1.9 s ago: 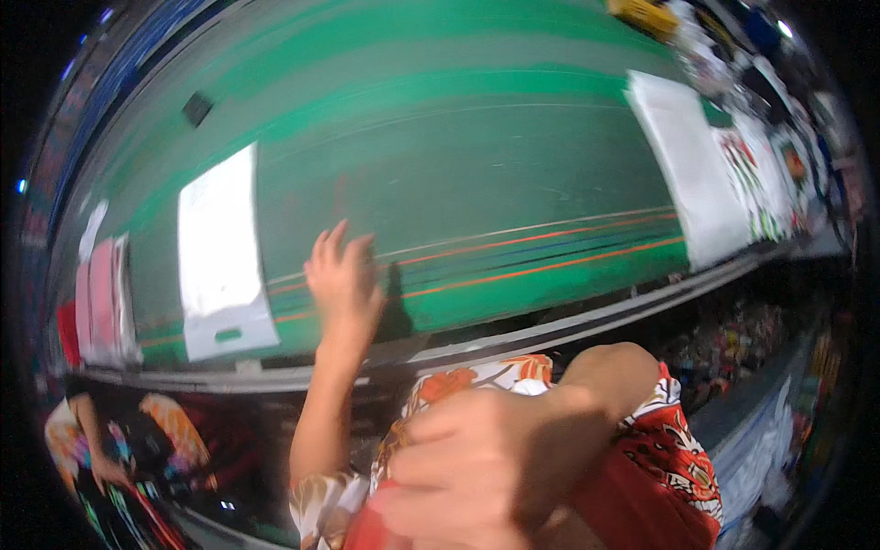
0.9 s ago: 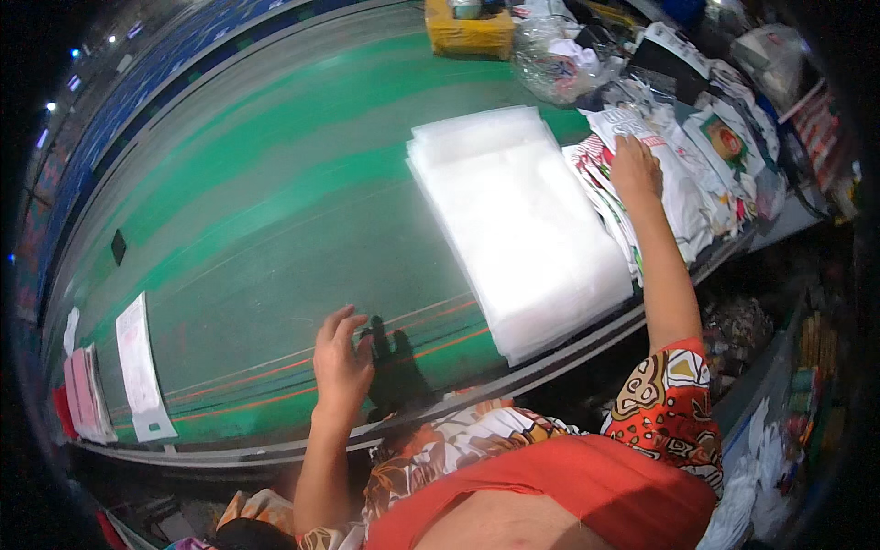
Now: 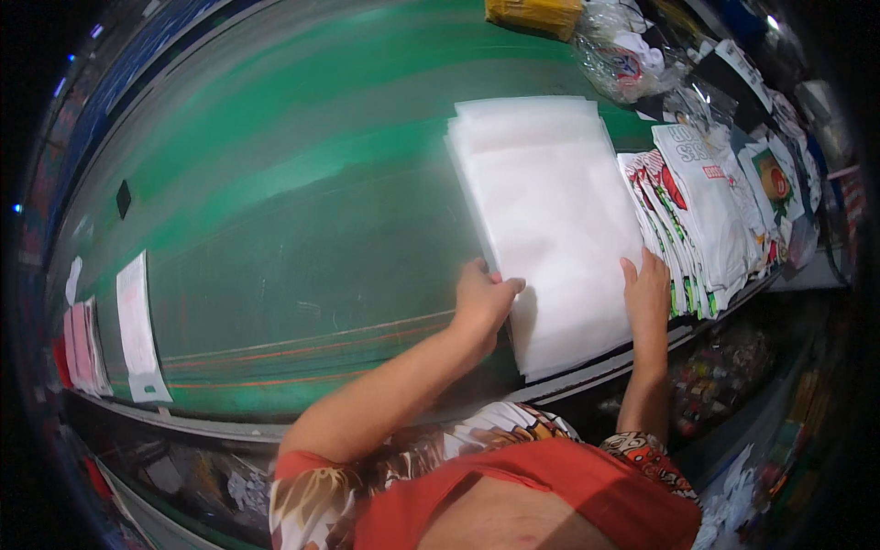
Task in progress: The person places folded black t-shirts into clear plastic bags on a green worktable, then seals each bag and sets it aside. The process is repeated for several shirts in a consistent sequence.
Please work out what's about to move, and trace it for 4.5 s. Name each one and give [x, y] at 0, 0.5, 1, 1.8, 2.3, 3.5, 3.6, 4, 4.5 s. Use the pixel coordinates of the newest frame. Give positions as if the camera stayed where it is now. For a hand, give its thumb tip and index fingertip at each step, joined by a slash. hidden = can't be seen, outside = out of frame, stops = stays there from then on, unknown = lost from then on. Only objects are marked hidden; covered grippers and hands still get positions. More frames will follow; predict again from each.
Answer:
stack of frosted plastic bags: [553, 231] [561, 223] [566, 216] [265, 291] [275, 283] [283, 290] [284, 289] [282, 283] [271, 295]
left hand: [520, 284]/[486, 267] [542, 288]/[512, 265] [562, 265]/[548, 233] [233, 344]/[232, 326] [236, 347]/[215, 316] [257, 341]/[236, 308] [258, 341]/[237, 307] [255, 343]/[214, 311] [240, 370]/[214, 331]
right hand: [627, 262]/[646, 248] [621, 256]/[640, 245] [636, 246]/[645, 241] [315, 318]/[321, 283] [461, 336]/[466, 314] [370, 334]/[385, 299] [365, 331]/[380, 293] [349, 316]/[371, 270] [321, 315]/[339, 272]

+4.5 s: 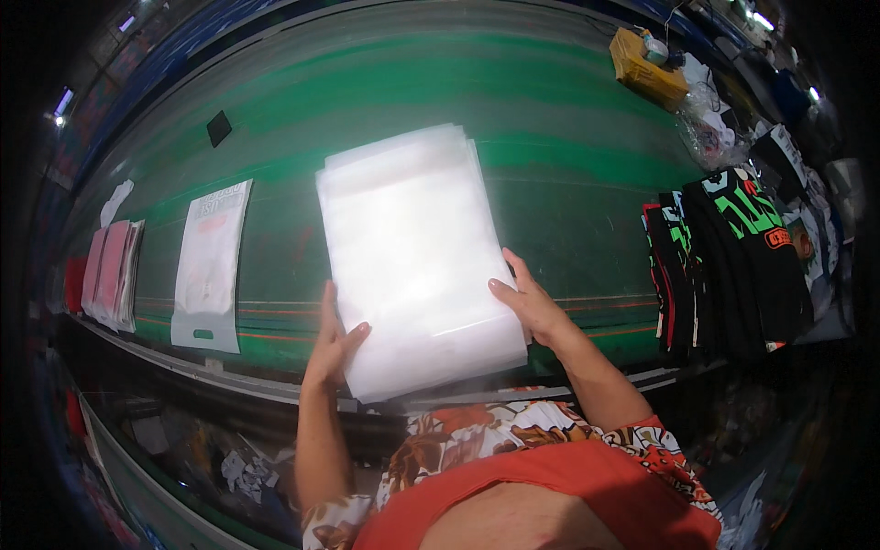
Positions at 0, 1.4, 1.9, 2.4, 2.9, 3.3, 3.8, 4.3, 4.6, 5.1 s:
stack of frosted plastic bags: [417, 261] [547, 253] [557, 249] stops
frosted plastic bag with handle: hidden hidden [457, 241] [374, 253] [367, 249] stops
folded black t-shirt with green print: [753, 254] [753, 254] [753, 254] [753, 254] [753, 254] [753, 254] [753, 254] [752, 271] [762, 280] [766, 291]
left hand: [369, 330]/[334, 284] [475, 302]/[470, 265] [393, 286]/[401, 255] [318, 316]/[313, 287] [312, 313]/[300, 292] [584, 249]/[582, 236] [705, 179]/[689, 183] [708, 176]/[688, 170] [737, 179]/[739, 202] [796, 249]/[789, 237]
right hand: [489, 286]/[502, 253] [612, 285]/[633, 261] [593, 301]/[611, 275] [470, 533]/[416, 531] [572, 519]/[550, 533] [776, 299]/[789, 270] [766, 306]/[783, 276] [764, 308]/[785, 280] [764, 309]/[785, 282] [764, 378]/[771, 356]

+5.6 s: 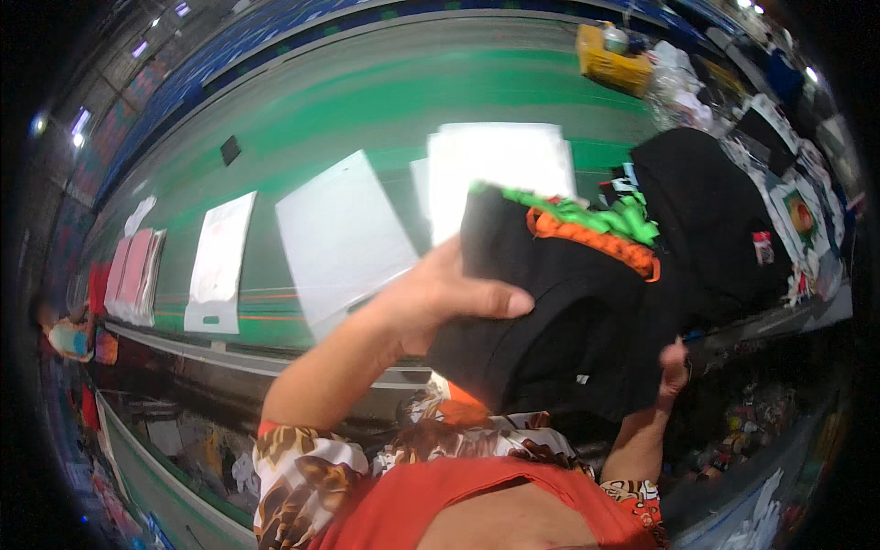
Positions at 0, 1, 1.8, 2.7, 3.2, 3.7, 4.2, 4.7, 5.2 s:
frosted plastic bag with handle: [344, 241] [344, 241] [337, 245] [334, 243] [337, 246] [326, 222] [316, 219] [311, 215] [346, 233]
folded black t-shirt with green print: [557, 302] [444, 244] [454, 242] [464, 227] [441, 243] [379, 313] [415, 271] [372, 248] [351, 227]
left hand: [530, 309]/[543, 238] [445, 284]/[431, 249] [354, 345]/[353, 330] [341, 329]/[345, 318] [346, 319]/[345, 307] [309, 295]/[308, 257] [301, 291]/[304, 240] [339, 270]/[335, 217] [361, 328]/[366, 290]
right hand: [667, 350]/[639, 286] [451, 294]/[470, 264] [464, 285]/[474, 267] [482, 239]/[492, 226] [487, 280]/[483, 253] [451, 337]/[446, 313] [472, 294]/[461, 273] [408, 279]/[389, 260] [383, 254]/[385, 226]

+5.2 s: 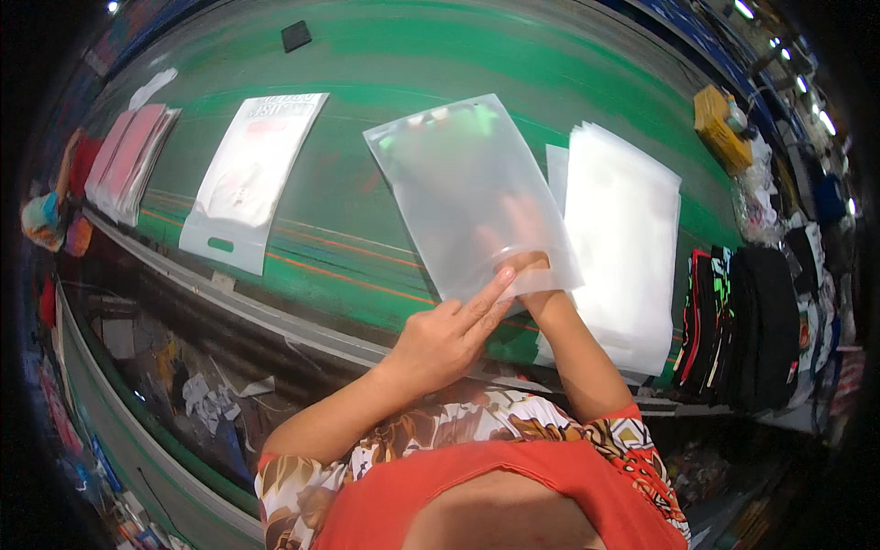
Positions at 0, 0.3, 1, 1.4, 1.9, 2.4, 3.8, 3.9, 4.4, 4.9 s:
frosted plastic bag with handle: [470, 199] [465, 208] [462, 208] [462, 218] [462, 217] [431, 205] [444, 200] stops
folded black t-shirt with green print: [465, 190] [462, 198] [461, 197] [458, 203] [458, 203] [427, 192] stops
left hand: [475, 330]/[509, 294] [475, 335]/[509, 302] [472, 356]/[501, 323] [415, 268]/[396, 242] [421, 232]/[402, 204] [374, 222]/[354, 193] [426, 287]/[402, 285] [428, 288]/[403, 287] [431, 295]/[406, 291] [435, 296]/[406, 283]
right hand: [499, 238]/[509, 206] [496, 288]/[507, 245] [445, 261]/[442, 220] [462, 289]/[459, 255] [449, 301]/[430, 272] [458, 268]/[451, 223] [463, 331]/[454, 330] [456, 321]/[443, 320] [448, 290]/[437, 288] [458, 286]/[450, 286]

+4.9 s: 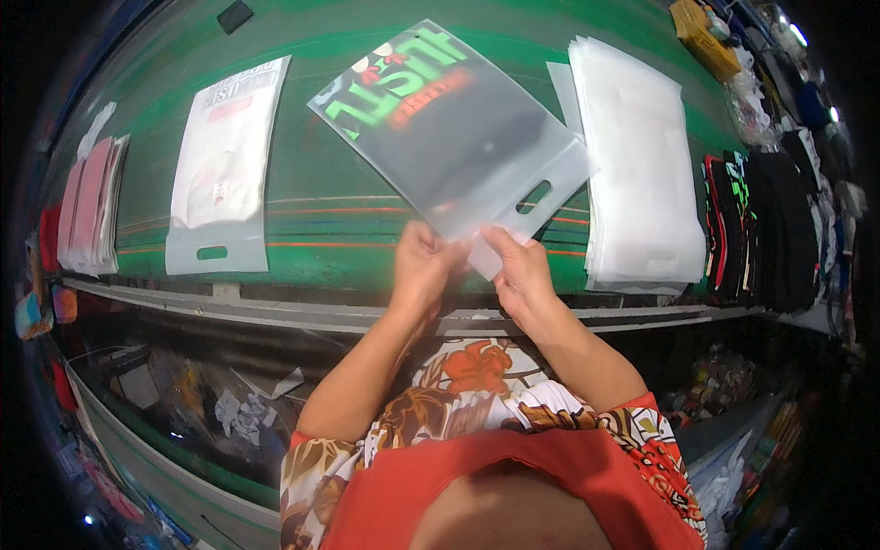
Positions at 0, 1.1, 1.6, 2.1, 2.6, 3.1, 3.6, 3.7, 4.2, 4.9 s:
left hand: [467, 243]/[432, 237] [455, 237]/[421, 239] [457, 245]/[445, 229] [458, 229]/[450, 205] [450, 242]/[448, 215] [458, 242]/[445, 239] [459, 235]/[441, 234] [460, 235]/[441, 234] [456, 234]/[436, 233] [451, 238]/[433, 236]
right hand: [491, 227]/[481, 229] [478, 231]/[473, 226] [478, 228]/[473, 224] [483, 215]/[479, 210] [486, 220]/[478, 221] [485, 224]/[478, 225] [480, 220]/[473, 226] [484, 220]/[477, 225] [490, 220]/[489, 220] [502, 214]/[503, 216]

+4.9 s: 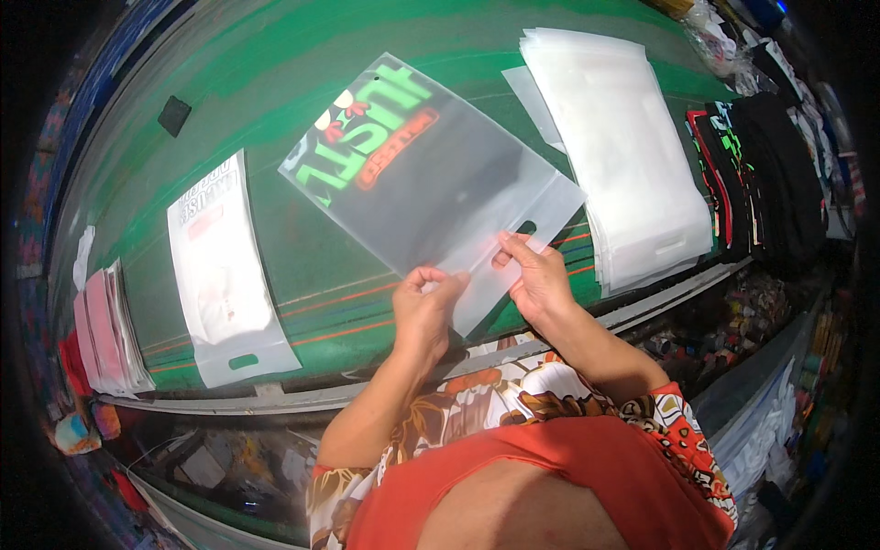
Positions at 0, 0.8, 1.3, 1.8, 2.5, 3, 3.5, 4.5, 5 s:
frosted plastic bag with handle: [426, 186] [429, 181] [426, 182] [426, 183] [422, 185] [420, 187] [414, 195] [421, 196] [409, 207]
folded black t-shirt with green print: [413, 172] [415, 168] [412, 168] [413, 167] [409, 168] [408, 170] [401, 178] [408, 178] [398, 185]
left hand: [460, 274]/[442, 277] [461, 271]/[442, 273] [460, 272]/[442, 274] [455, 274]/[437, 274] [444, 282]/[425, 281] [437, 286]/[418, 285] [432, 287]/[414, 284] [437, 288]/[418, 285] [403, 314]/[386, 307]
right hand: [502, 236]/[504, 236] [514, 219]/[515, 220] [523, 209]/[519, 206] [529, 201]/[527, 196] [537, 200]/[534, 195] [545, 195]/[539, 193] [543, 201]/[538, 201] [498, 244]/[500, 240] [544, 229]/[540, 229]

